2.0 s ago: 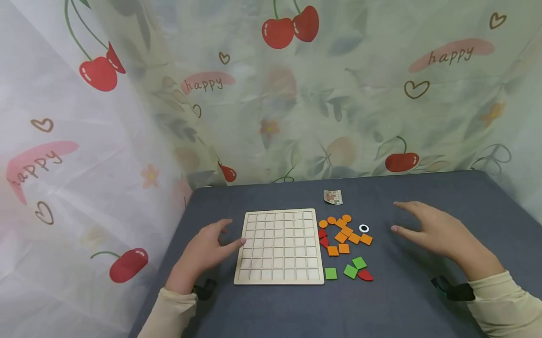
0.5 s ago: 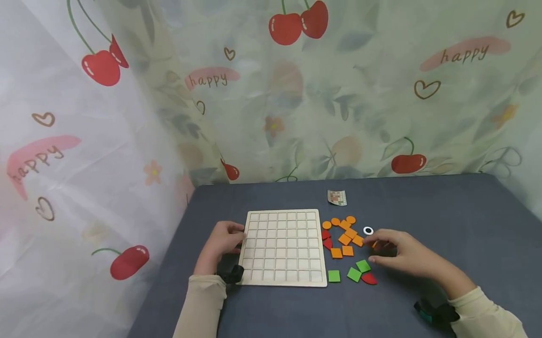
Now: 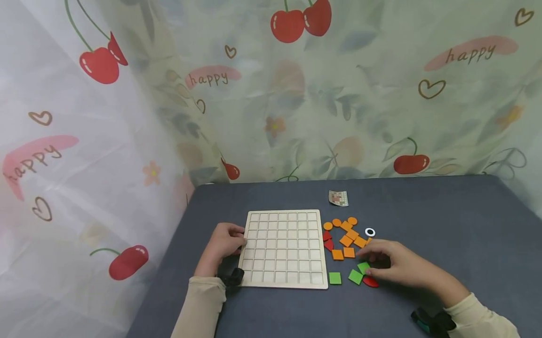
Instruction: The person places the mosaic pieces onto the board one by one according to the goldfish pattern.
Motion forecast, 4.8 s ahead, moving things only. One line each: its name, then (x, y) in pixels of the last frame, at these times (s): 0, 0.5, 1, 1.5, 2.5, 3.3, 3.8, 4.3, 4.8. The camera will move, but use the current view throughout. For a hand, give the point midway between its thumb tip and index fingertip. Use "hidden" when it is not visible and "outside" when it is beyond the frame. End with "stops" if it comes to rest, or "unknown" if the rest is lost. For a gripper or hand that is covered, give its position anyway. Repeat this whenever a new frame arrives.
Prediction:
green square tile: (363, 268) (365, 269) (365, 268) (365, 265) (316, 236) (312, 234) stops
right hand: (357, 261) (359, 266) (359, 265) (358, 264) (315, 234) (310, 233) (311, 233) (314, 230) (321, 245)

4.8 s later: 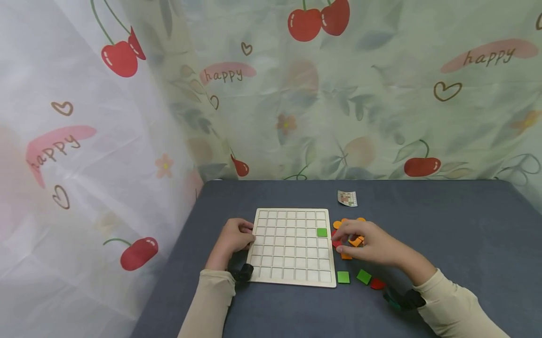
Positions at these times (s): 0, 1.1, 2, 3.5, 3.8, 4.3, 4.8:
green square tile: (343, 277) (343, 277) (343, 277) (314, 233) stops
right hand: (331, 244) (337, 271) (337, 275) (311, 233) (310, 231) (308, 232) (314, 230)

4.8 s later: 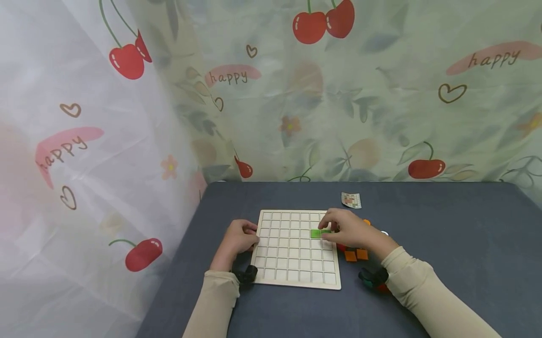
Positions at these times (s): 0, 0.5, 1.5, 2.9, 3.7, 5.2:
green square tile: hidden (370, 279) (369, 278) (342, 241) (317, 226) (316, 224)
right hand: (318, 231) (340, 241) (363, 275) (337, 240) (314, 225) (335, 219)

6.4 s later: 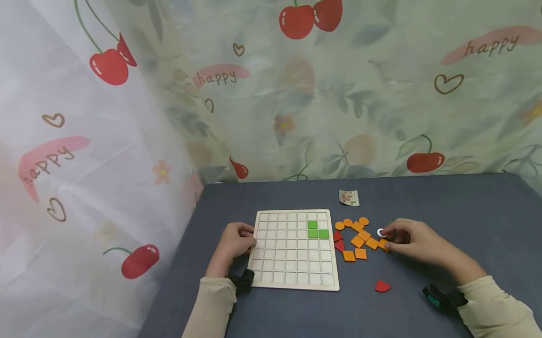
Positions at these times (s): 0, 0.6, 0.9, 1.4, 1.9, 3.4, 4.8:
orange square tile: (384, 245) (384, 244) (385, 244) (362, 238) (315, 239) (302, 244) (302, 244)
right hand: (378, 238) (375, 243) (376, 242) (355, 237) (312, 238) (318, 234) (363, 243)

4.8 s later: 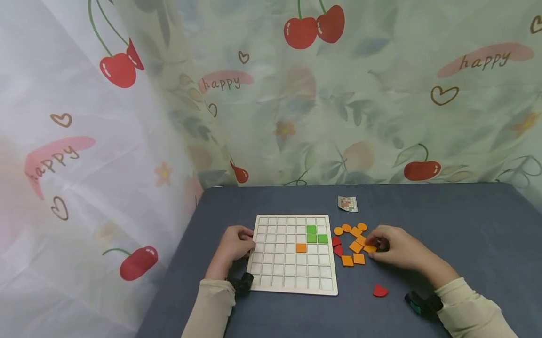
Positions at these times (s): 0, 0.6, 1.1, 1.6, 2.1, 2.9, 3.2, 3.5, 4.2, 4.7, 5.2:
orange square tile: (369, 248) (369, 247) (340, 245) (311, 255) (302, 258) stops
right hand: (362, 247) (362, 245) (337, 244) (308, 254) (299, 257) (300, 256) (302, 254) (320, 242) (360, 241) stops

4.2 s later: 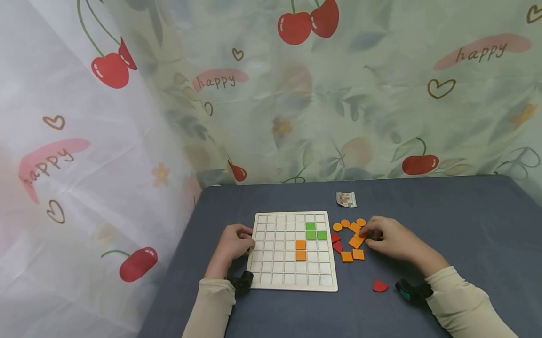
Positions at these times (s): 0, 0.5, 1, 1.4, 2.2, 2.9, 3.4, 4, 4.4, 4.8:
orange square tile: (362, 237) (363, 237) (362, 234) (334, 243) (301, 266) stops
right hand: (358, 237) (359, 240) (359, 236) (334, 245) (302, 265) (302, 265) (303, 265) (339, 244) (360, 266) (371, 284)

